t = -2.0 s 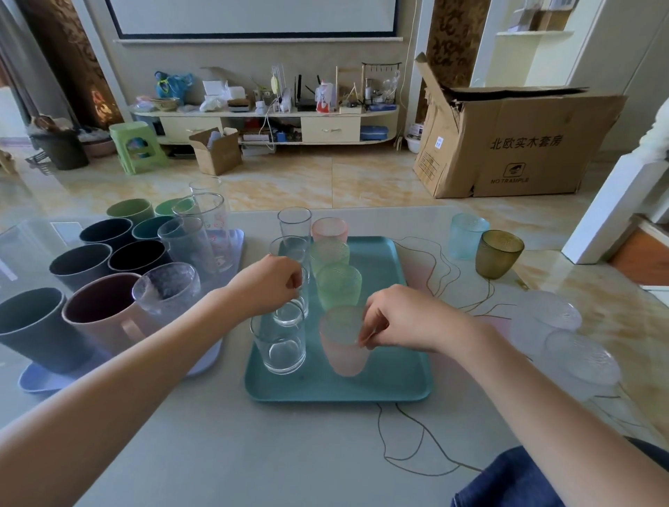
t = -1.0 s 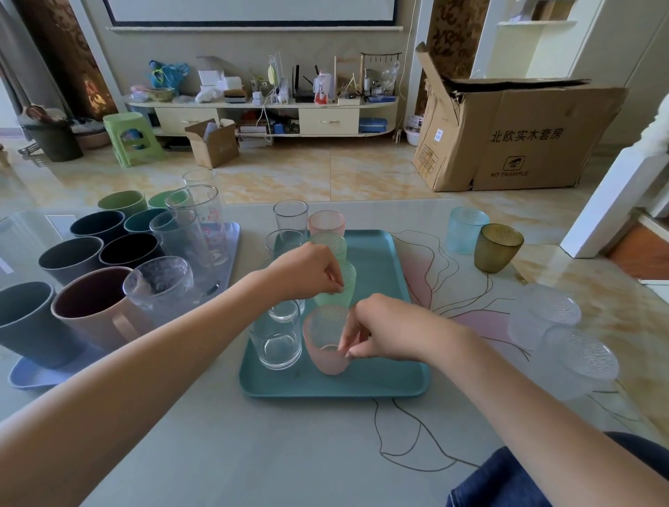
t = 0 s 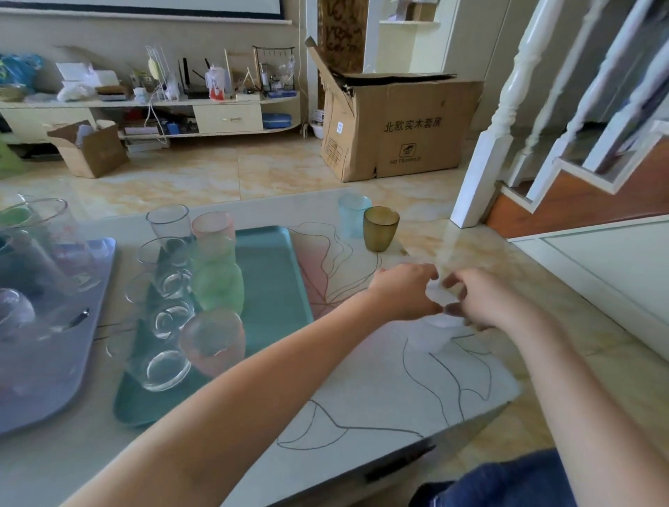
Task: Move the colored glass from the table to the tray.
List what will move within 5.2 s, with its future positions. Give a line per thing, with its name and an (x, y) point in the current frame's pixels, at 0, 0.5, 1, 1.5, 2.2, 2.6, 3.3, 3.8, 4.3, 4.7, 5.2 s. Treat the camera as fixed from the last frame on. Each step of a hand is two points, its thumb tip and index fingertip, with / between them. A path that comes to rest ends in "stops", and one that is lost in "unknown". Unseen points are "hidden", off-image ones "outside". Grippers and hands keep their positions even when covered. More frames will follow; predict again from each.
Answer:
frosted white glass: (386, 270) (392, 262) (281, 213) (260, 223) (265, 235) (263, 216) stops
frosted white glass: (434, 322) (395, 314) (346, 258) (307, 273) (298, 268) (273, 261) (276, 249) (271, 238) stops
light blue glass: (353, 214) (353, 214) (353, 214) (353, 214) (353, 214) (353, 214) (353, 214) (359, 216) (297, 221) (285, 267) (280, 277)
dark olive glass: (379, 228) (379, 228) (379, 228) (379, 228) (379, 228) (379, 228) (372, 220) (383, 230) (343, 232) (327, 258) (307, 290)
left hand: (443, 304)/(433, 277) (384, 285)/(401, 263) (279, 211)/(295, 197) (255, 223)/(265, 199) (296, 225)/(293, 225) (262, 245)/(260, 248) (268, 209)/(265, 214) (344, 215)/(348, 211) (290, 221)/(289, 215) (277, 268)/(277, 256) (276, 283)/(275, 272)
right hand: (447, 310)/(445, 291) (400, 284)/(411, 282) (372, 251)/(361, 245) (333, 270)/(321, 269) (321, 262)/(319, 261) (302, 257)/(304, 261) (369, 229)/(375, 202) (387, 246)/(381, 239) (347, 238)/(347, 241) (331, 265)/(336, 270) (311, 295)/(303, 291)

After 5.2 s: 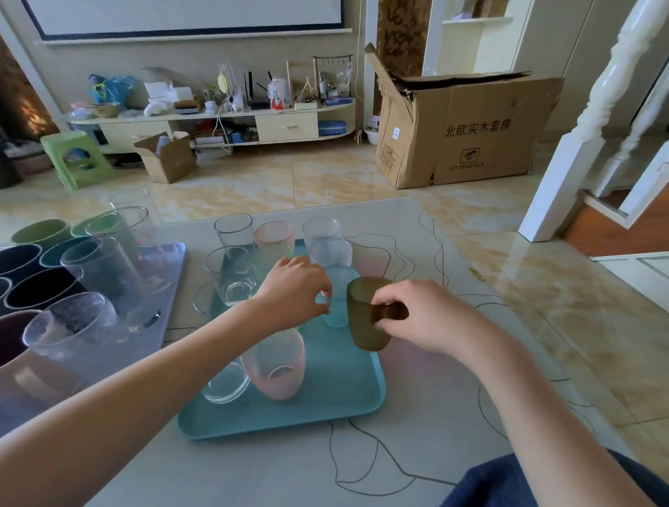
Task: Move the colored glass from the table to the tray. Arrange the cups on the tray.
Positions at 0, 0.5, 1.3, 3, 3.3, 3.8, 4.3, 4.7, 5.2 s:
frosted white glass: (322, 231) (322, 231) (322, 231) (322, 231) (322, 231) (323, 221) (324, 221) (325, 221) (330, 220)
light blue glass: (340, 295) (340, 285) (340, 285) (340, 285) (340, 285) (346, 277) stops
dark olive glass: (370, 313) (342, 352) (359, 344) (359, 344) (359, 344) (372, 346) (373, 353) (378, 357) (385, 360)
teal tray: (284, 329) (284, 329) (288, 326) (302, 309) stops
clear glass tumbler: (224, 382) (224, 382) (224, 382) (224, 382) (224, 382) (239, 342) (240, 348) (242, 352) (237, 363)
left hand: (336, 301)/(334, 288) (303, 282)/(314, 279) (203, 359)/(207, 337) (225, 222)/(242, 227) (238, 220)/(255, 230) (245, 224)/(263, 228) (246, 225)/(264, 229) (245, 226)/(262, 230) (238, 199)/(278, 223)
right hand: (375, 320)/(367, 315) (359, 374)/(346, 361) (377, 350)/(380, 361) (388, 206)/(377, 210) (376, 197)/(354, 200) (359, 204)/(335, 208) (362, 206)/(335, 209) (365, 206)/(335, 209) (344, 183)/(313, 215)

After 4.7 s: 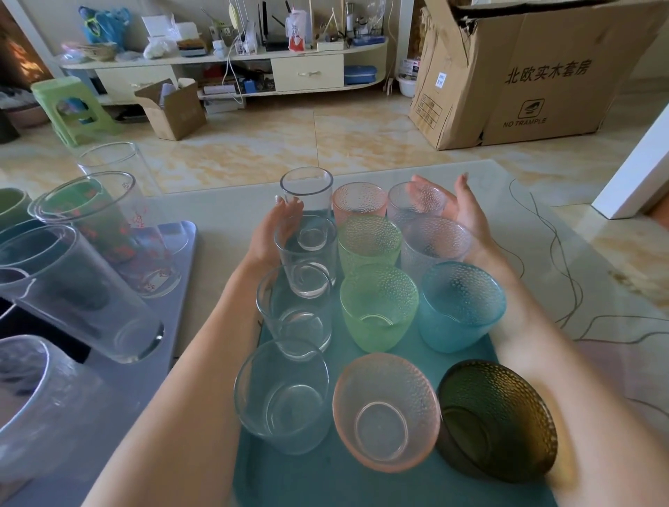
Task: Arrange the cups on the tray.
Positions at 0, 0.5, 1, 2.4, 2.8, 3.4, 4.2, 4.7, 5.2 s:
pink textured glass: (386, 411) (386, 411) (386, 411) (386, 411) (384, 400) (381, 384) stops
dark olive glass: (495, 420) (496, 417) (496, 417) (465, 383) (467, 377) (470, 368) (469, 376) (469, 381) (479, 390)
clear glass tumbler: (284, 396) (276, 408) (276, 408) (298, 366) (299, 367) (302, 369) (294, 368) (291, 375) (291, 381)
left hand: (279, 202)/(300, 206) (269, 162)/(328, 200) (286, 166)/(335, 212) (248, 419)/(209, 387) unknown
right hand: (459, 175)/(411, 180) (425, 140)/(374, 187) (420, 149)/(384, 200) (569, 476)/(590, 437) unknown

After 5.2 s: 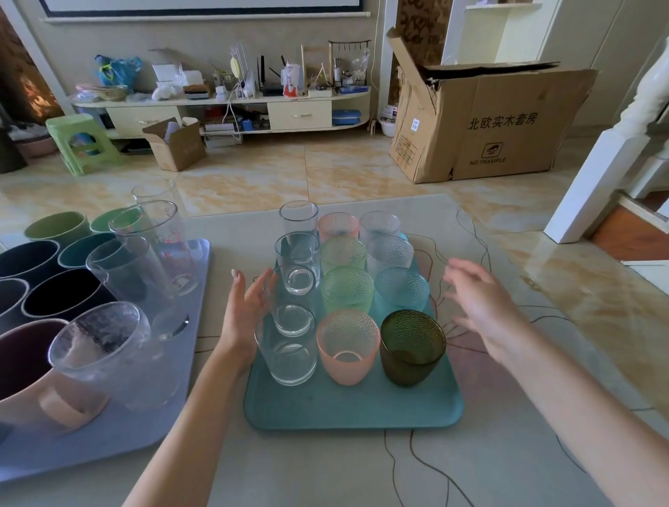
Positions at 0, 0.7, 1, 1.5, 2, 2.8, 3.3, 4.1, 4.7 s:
teal tray: (350, 322) (350, 322) (350, 322) (350, 322) (350, 322) (350, 322) (350, 322) (350, 322) (374, 309)
left hand: (240, 261)/(278, 267) (255, 256)/(276, 245) (276, 254)/(286, 249) (289, 260)/(285, 260) (271, 239)/(284, 240) (273, 221)/(281, 210) (275, 221)/(283, 210) (263, 287)/(257, 261) (305, 325)/(307, 290)
right hand: (444, 267)/(442, 254) (399, 257)/(398, 267) (401, 255)/(395, 268) (400, 257)/(397, 268) (402, 229)/(400, 234) (378, 211)/(364, 200) (351, 224)/(350, 235) (435, 247)/(434, 253) (462, 318)/(457, 331)

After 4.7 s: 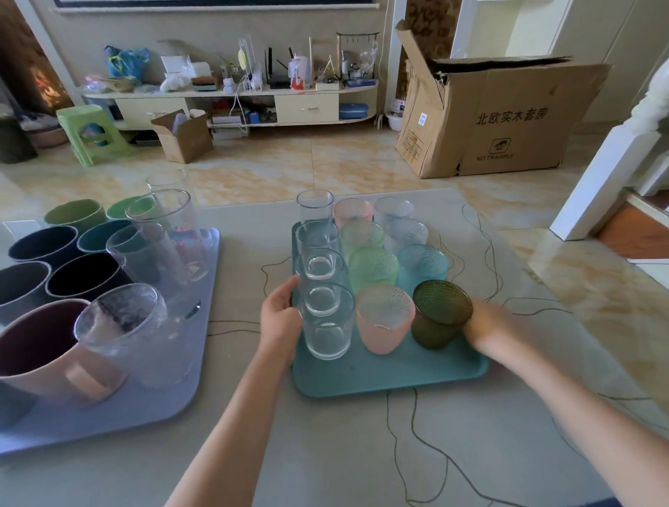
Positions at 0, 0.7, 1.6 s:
teal tray: (378, 298) (393, 282) (393, 282)
lavender tray: (94, 329) (94, 329) (129, 333)
left hand: (312, 311)/(314, 278) (284, 299)/(281, 270) outside
right hand: (464, 308)/(459, 321) (526, 278)/(523, 265) (210, 327)/(226, 336)

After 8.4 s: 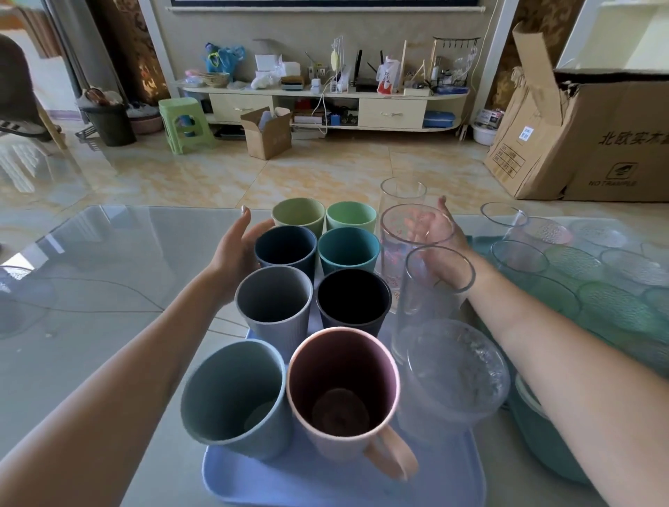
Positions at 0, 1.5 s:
left hand: (249, 211)/(289, 226) (273, 301)/(272, 316)
right hand: (437, 197)/(409, 215) (467, 287)/(461, 316)

